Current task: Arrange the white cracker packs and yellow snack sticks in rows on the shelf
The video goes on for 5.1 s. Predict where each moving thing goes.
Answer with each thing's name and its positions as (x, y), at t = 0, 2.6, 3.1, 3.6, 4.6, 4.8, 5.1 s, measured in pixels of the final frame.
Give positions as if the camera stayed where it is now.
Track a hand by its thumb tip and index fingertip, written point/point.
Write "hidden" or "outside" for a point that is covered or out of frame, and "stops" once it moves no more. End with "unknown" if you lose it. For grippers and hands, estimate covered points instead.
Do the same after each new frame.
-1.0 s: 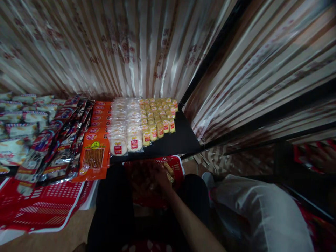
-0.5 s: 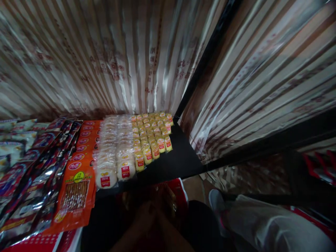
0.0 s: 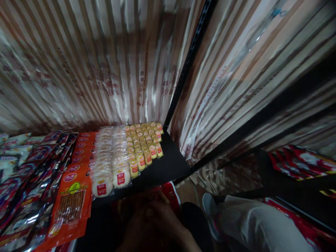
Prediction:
left hand: (149, 217)/(151, 210) (174, 140)/(170, 135) unknown
right hand: (153, 217)/(148, 208) (161, 145)/(159, 140) (165, 140)/(162, 134) (176, 150)/(175, 147) unknown

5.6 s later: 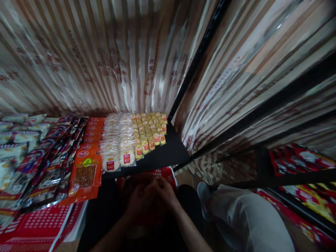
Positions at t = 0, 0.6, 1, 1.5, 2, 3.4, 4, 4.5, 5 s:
yellow snack stick pack: hidden (161, 176) (161, 174) (163, 169) (173, 148) (167, 131) stops
left hand: (151, 191)/(147, 189) (161, 185)/(159, 181) (156, 177)/(157, 175) (164, 167)/(162, 161) (170, 151)/(170, 142) (168, 145)/(173, 141) (156, 191)/(159, 186) (141, 189)/(143, 187) (142, 188)/(144, 185)
right hand: (153, 183)/(154, 178) (165, 181)/(164, 172) (168, 178)/(168, 165) (168, 177)/(166, 166) (174, 152)/(176, 148) (169, 135)/(169, 132) (164, 171)/(161, 173) unknown

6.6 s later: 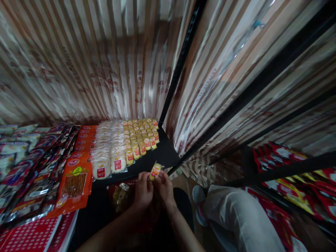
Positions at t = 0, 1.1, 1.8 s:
yellow snack stick pack: (156, 171) (160, 139) (158, 140)
left hand: (149, 182)/(152, 176) (161, 147)/(160, 142) (158, 150)/(160, 143)
right hand: (156, 175)/(157, 171) (162, 141)/(161, 137) (160, 142)/(158, 137)

